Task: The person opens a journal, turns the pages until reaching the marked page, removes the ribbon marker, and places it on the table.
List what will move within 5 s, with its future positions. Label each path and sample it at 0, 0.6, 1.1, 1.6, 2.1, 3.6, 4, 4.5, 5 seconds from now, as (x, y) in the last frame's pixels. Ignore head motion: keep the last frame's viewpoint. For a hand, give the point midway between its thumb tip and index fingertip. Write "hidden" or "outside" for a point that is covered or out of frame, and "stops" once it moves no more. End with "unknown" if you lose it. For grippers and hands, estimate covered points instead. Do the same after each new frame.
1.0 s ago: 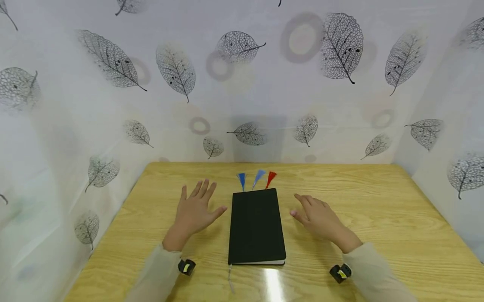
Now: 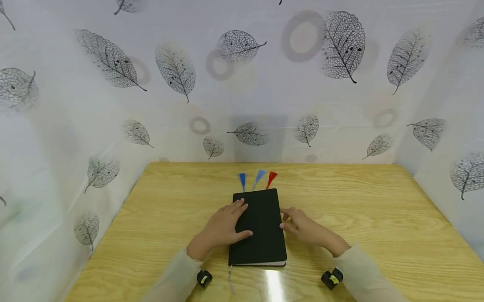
black journal: (257, 226) (257, 225) (254, 226) (252, 227) (253, 227) (230, 226) stops
left hand: (249, 219) (253, 223) (256, 208) (250, 195) (245, 195) (190, 214) (193, 217) (189, 208) (186, 202)
right hand: (279, 217) (277, 213) (262, 205) (251, 208) (270, 207) (254, 207) (244, 204) (224, 204) (216, 236)

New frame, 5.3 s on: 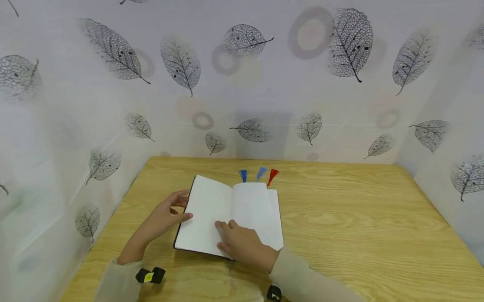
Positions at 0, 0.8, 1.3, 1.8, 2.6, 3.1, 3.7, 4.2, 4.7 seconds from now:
left hand: (190, 203) (193, 214) (192, 213) (191, 212) (185, 214) (183, 212) (194, 219) stops
right hand: (216, 235) (227, 229) (261, 207) (257, 207) (217, 216) (209, 236) (209, 238) (235, 216) (261, 197)

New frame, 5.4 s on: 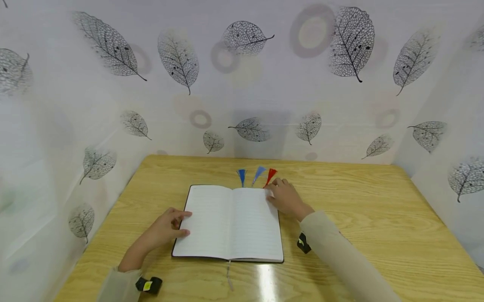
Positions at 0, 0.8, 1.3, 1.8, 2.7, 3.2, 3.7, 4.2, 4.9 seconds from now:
right hand: (266, 194) (266, 192) (236, 212) (221, 228) (219, 231) (242, 208) (264, 198) stops

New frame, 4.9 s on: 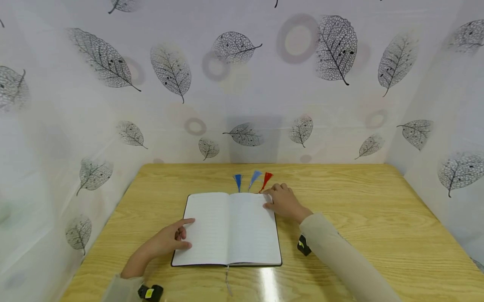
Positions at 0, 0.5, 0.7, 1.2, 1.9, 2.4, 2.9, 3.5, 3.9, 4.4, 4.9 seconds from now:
patterned bookmark with dark blue tassel: (237, 180) (237, 180) (237, 180) (237, 180) (237, 180) (237, 180) (237, 180) (237, 180) (240, 227) stops
left hand: (193, 233) (193, 233) (192, 234) (188, 235) (176, 230) (186, 222) (192, 232) stops
right hand: (263, 200) (263, 197) (262, 197) (246, 207) (220, 234) (216, 238) (217, 238) (240, 205) (245, 201) stops

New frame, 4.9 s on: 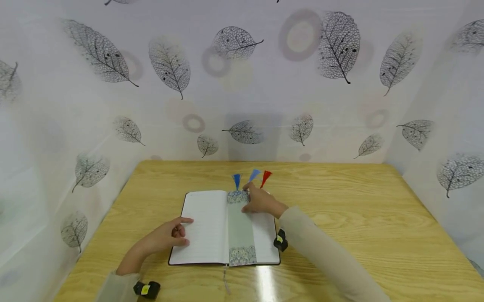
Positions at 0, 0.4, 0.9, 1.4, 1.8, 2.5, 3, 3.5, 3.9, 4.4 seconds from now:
patterned bookmark with dark blue tassel: (240, 226) (250, 210) (286, 190) (306, 212) (303, 222) (299, 223) stops
right hand: (242, 199) (254, 180) (293, 165) (310, 184) (305, 194) (300, 198) (293, 191) (263, 197) (261, 198) (265, 197)

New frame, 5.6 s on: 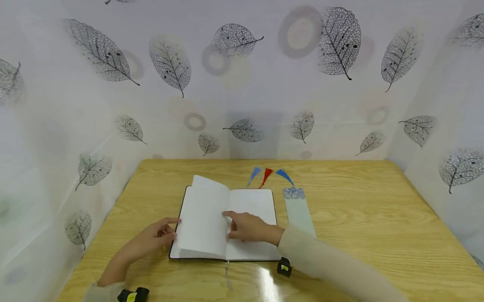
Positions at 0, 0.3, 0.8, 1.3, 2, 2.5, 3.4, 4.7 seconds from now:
left hand: (178, 227) (173, 217) (193, 219) (201, 231) (201, 230) (201, 230) (198, 233) (172, 214)
right hand: (223, 226) (220, 227) (218, 230) (218, 230) (258, 195) (260, 195) (261, 193) (216, 234)

